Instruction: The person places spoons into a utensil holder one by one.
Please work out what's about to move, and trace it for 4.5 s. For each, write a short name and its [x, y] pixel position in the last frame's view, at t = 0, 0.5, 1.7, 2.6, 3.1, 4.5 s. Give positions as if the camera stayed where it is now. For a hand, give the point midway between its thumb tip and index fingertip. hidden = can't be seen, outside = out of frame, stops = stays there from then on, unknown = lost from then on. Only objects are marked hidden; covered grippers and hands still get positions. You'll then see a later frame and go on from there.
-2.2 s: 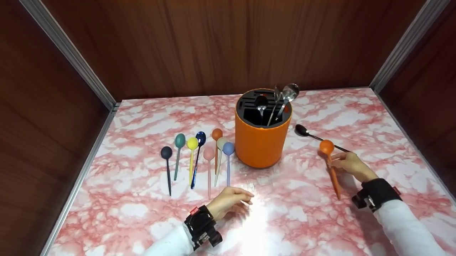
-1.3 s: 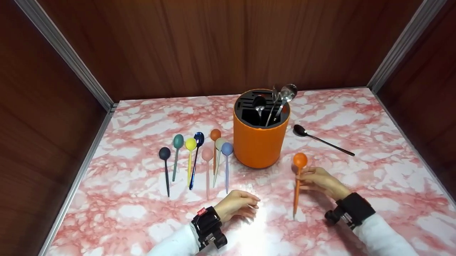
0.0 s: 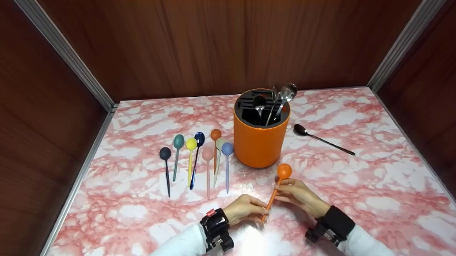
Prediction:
orange plastic spoon: [276, 191] [278, 190] [281, 176] [287, 150] [290, 136] [304, 93]
left hand: [273, 208] [273, 208] [276, 195] [279, 171] [279, 156] [267, 174]
right hand: [279, 184] [283, 181] [287, 168] [291, 144] [295, 128] [307, 91]

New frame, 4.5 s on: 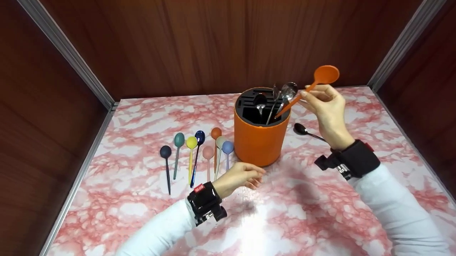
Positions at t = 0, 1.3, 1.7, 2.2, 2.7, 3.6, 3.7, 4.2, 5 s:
orange plastic spoon: [305, 92] [289, 106] [280, 113] stops
black metal spoon: [319, 137] [319, 137] [319, 137] [319, 137] [319, 137] [324, 137] [324, 138] [322, 140] [319, 150]
left hand: [267, 172] [264, 184] [263, 185] [261, 187] [258, 189] [256, 191] [255, 191] [255, 192] [256, 195]
right hand: [308, 89] [295, 102] [298, 103] [312, 113] [324, 126] [334, 142] [334, 145] [332, 147] [328, 158]

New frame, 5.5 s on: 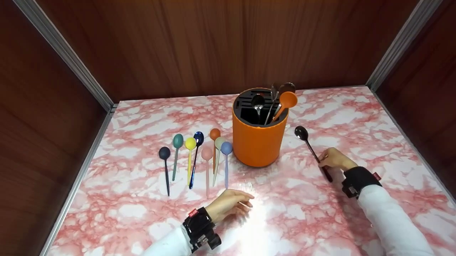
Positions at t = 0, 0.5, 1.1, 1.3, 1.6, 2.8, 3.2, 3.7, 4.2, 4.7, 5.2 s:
black metal spoon: [313, 153] [310, 155] [302, 159] [300, 161] [296, 163] [283, 171] [284, 171] [284, 172] [284, 173] [287, 167] [295, 152]
left hand: [255, 197] [256, 197] [258, 198] [259, 198] [261, 198] [270, 200] stops
right hand: [322, 162] [314, 167] [306, 170] [303, 172] [299, 175] [279, 185] [278, 185] [277, 183] [281, 179] [284, 175] [292, 161]

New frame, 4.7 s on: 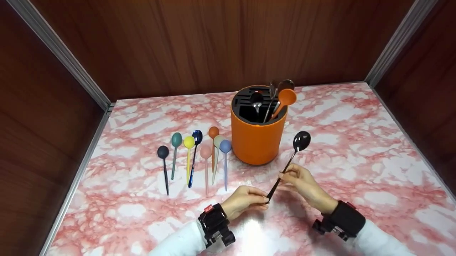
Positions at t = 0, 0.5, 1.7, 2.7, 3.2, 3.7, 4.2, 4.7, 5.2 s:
black metal spoon: [287, 166] [297, 151] [308, 89] [284, 88] [281, 94] [277, 106] [281, 110] stops
left hand: [272, 197] [272, 198] [262, 201] [259, 201] stops
right hand: [283, 172] [292, 159] [298, 103] [280, 97] [278, 101] [278, 102] [283, 106] [282, 111] [290, 114]

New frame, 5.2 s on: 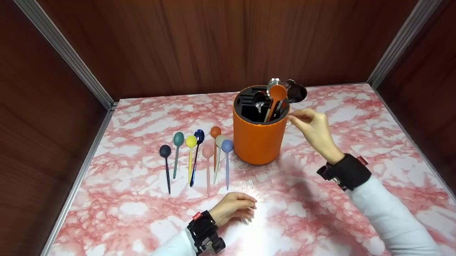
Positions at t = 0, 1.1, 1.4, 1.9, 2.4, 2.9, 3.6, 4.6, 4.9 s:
light blue plastic spoon: [227, 163] [227, 163] [227, 163] [227, 163] [227, 163] [228, 163] [230, 165] [237, 171] [244, 173]
left hand: [259, 201] [246, 181] [241, 175] [233, 158] [230, 156] [231, 154] [232, 155] [239, 164] [244, 166]
right hand: [292, 114] [285, 164] [286, 170] [290, 174] [293, 177] [293, 178] [288, 183] [275, 186] [271, 185]

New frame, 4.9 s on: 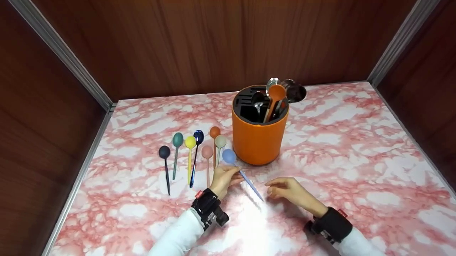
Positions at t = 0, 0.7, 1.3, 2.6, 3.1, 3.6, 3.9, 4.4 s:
light blue plastic spoon: [243, 174] [246, 174] [247, 171] [245, 147] [244, 136] [234, 112] [232, 97] [230, 89]
left hand: [244, 166] [249, 167] [248, 164] [247, 137] [245, 124] [235, 101] [233, 88] [232, 81]
right hand: [271, 186] [265, 189] [265, 187] [268, 164] [270, 156] [275, 158] [280, 161] [286, 168]

